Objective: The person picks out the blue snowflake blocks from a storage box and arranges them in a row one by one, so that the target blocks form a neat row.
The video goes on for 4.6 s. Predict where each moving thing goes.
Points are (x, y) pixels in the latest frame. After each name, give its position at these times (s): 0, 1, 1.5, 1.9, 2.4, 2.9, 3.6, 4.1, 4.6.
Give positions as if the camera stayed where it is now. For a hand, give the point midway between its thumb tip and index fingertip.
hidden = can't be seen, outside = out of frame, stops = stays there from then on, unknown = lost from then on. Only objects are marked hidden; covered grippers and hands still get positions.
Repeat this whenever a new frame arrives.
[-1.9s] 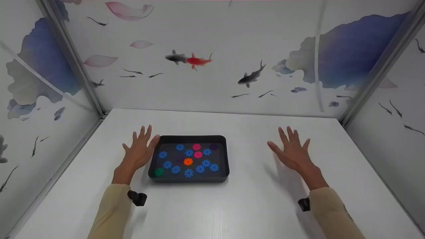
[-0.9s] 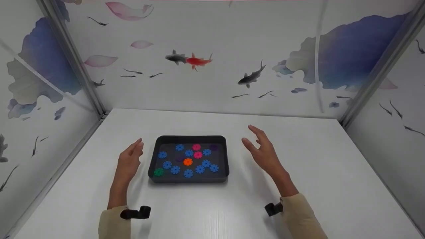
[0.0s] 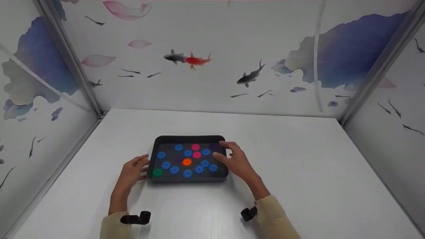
left hand: (152, 156) (155, 165) stops
right hand: (220, 148) (216, 162) (215, 165) (216, 166) (216, 168) (217, 169) (217, 170) (218, 170) (218, 164)

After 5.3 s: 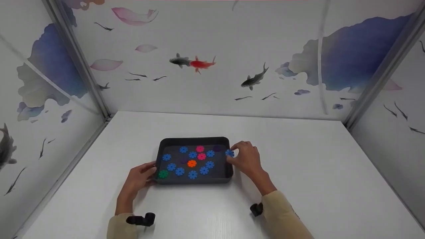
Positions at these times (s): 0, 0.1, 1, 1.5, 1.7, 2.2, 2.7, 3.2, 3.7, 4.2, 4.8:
blue snowflake block: (230, 153) (233, 150) (247, 151) stops
right hand: (232, 154) (235, 152) (249, 152) (249, 153) (250, 153) (241, 149) (222, 154) (212, 161) (211, 165) stops

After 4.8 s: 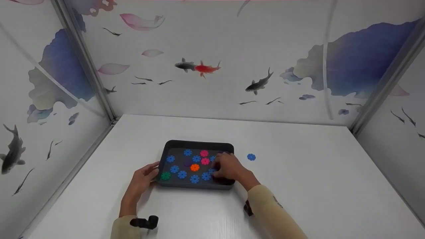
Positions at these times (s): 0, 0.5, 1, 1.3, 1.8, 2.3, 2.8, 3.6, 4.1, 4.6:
blue snowflake block: (212, 171) (212, 169) (221, 158) (231, 153) (251, 150) (260, 156) stops
right hand: (215, 171) (214, 169) (223, 159) (234, 155) (252, 153) (261, 157) (261, 158) (238, 150) (216, 159) (210, 169)

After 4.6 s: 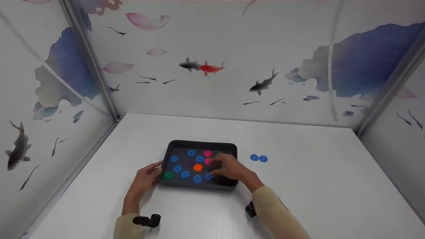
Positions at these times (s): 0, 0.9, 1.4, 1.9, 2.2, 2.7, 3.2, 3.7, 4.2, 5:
blue snowflake block: (209, 177) (209, 176) (210, 176) (211, 175) (211, 174) (211, 174) (212, 172) (221, 164) (246, 153) (271, 159)
right hand: (213, 169) (211, 177) (212, 176) (214, 175) (214, 174) (214, 175) (215, 172) (224, 163) (248, 155) (271, 160)

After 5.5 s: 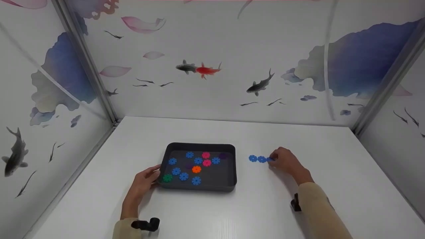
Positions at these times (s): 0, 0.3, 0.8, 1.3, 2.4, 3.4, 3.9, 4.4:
right hand: (272, 161) (272, 160) (263, 148) (237, 145) (218, 159) stops

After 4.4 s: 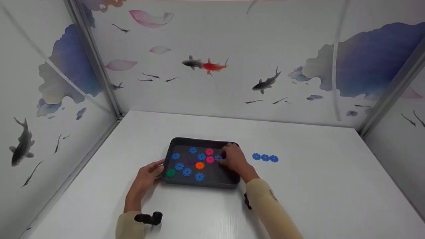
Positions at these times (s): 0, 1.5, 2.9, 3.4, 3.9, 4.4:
blue snowflake block: (218, 158) (217, 155) (261, 145) (279, 153) (283, 158) (285, 159)
right hand: (222, 158) (221, 156) (264, 147) (281, 154) (285, 160) (287, 160)

